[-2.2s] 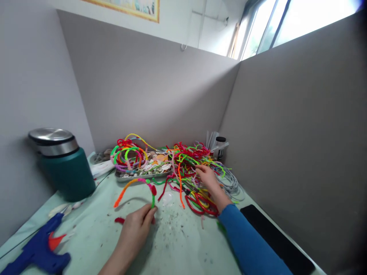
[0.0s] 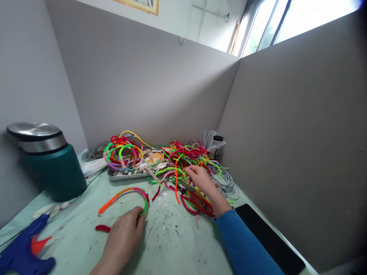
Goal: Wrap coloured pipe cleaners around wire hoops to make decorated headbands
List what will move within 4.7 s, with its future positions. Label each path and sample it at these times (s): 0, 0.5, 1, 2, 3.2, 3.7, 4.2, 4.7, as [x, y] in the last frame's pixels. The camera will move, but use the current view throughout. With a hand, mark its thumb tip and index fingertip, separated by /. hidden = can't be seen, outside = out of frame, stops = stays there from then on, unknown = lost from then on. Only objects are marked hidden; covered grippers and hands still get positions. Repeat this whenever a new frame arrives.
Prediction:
orange pipe cleaner: hidden hidden hidden hidden [138, 204] [153, 196] stops
left hand: [143, 214]/[144, 219] [144, 214]/[145, 217] [144, 215]/[145, 216] [143, 211]/[144, 208] [125, 192]/[130, 195] [152, 209]/[151, 214] [155, 215]/[156, 212] [148, 205]/[148, 215]
right hand: [188, 170]/[184, 172] [188, 176]/[186, 176] [194, 176]/[193, 177] [177, 192]/[170, 183] [158, 211]/[155, 218] [153, 197]/[150, 199] [154, 198]/[154, 203] [155, 198]/[155, 203]

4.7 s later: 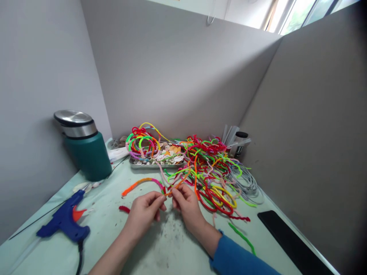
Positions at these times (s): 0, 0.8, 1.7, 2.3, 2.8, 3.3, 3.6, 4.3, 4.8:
orange pipe cleaner: [173, 189] [174, 194] [174, 193] [179, 195] [179, 198] [175, 193] [180, 198] [180, 196] [175, 191]
right hand: [173, 189]/[173, 194] [172, 195]/[170, 195] [172, 197]/[168, 196] [171, 199]/[168, 199] [171, 201]/[167, 201] [171, 198]/[169, 200] [170, 201]/[166, 204] [171, 201]/[167, 203] [174, 192]/[173, 195]

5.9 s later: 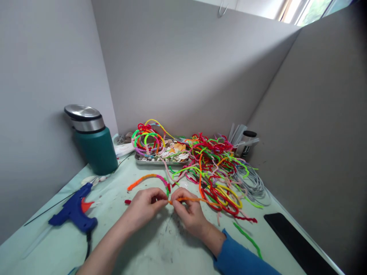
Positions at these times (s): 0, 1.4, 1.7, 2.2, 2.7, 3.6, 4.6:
left hand: [167, 201]/[168, 203] [169, 197]/[170, 199] [169, 206]/[166, 212] [169, 191]/[167, 198] [169, 202]/[169, 204] [168, 189]/[165, 197] [168, 199]/[163, 208]
right hand: [176, 201]/[174, 205] [175, 203]/[173, 205] [175, 201]/[174, 204] [173, 201]/[170, 202] [173, 202]/[173, 205] [173, 204]/[171, 205] [180, 189]/[179, 192]

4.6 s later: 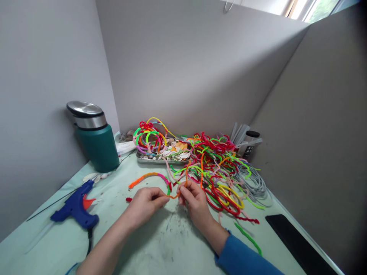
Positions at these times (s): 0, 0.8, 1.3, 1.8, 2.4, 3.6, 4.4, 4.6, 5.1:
orange pipe cleaner: [178, 195] [175, 201] [174, 197] [174, 196] [174, 193] [173, 195] [171, 199] [170, 201] [171, 196]
left hand: [170, 198]/[164, 207] [165, 184]/[163, 190] [166, 194]/[166, 195] [166, 197]/[167, 202] [167, 187]/[163, 194] [167, 191]/[163, 196] [166, 188]/[168, 187] [163, 196]/[165, 200] [168, 189]/[164, 194]
right hand: [181, 188]/[180, 191] [171, 204]/[169, 208] [178, 197]/[177, 201] [178, 194]/[178, 197] [178, 192]/[178, 195] [177, 195]/[177, 199] [174, 201]/[173, 204] [173, 202]/[173, 204] [175, 197]/[174, 201]

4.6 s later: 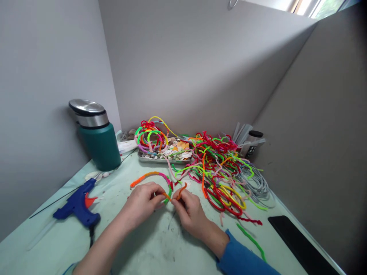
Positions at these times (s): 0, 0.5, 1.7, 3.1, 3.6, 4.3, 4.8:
orange pipe cleaner: [171, 200] [172, 195] stops
left hand: [165, 196]/[166, 199] [170, 188]/[166, 193] [169, 198]/[168, 204] [168, 202]/[170, 206] [169, 194]/[167, 201] [165, 180]/[166, 188] [168, 192]/[166, 198]
right hand: [175, 201]/[174, 204] [177, 197]/[176, 200] [176, 198]/[176, 201] [176, 196]/[176, 199] [181, 190]/[179, 195] [177, 199]/[176, 203] [179, 195]/[178, 199]

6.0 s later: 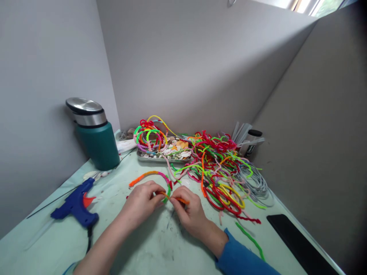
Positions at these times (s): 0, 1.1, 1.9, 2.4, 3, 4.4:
orange pipe cleaner: [171, 199] [173, 199] [170, 193] stops
left hand: [164, 195]/[166, 196] [170, 186]/[167, 190] [170, 186]/[169, 192] stops
right hand: [174, 201]/[172, 203] [173, 200]/[170, 197] [171, 195]/[172, 201] stops

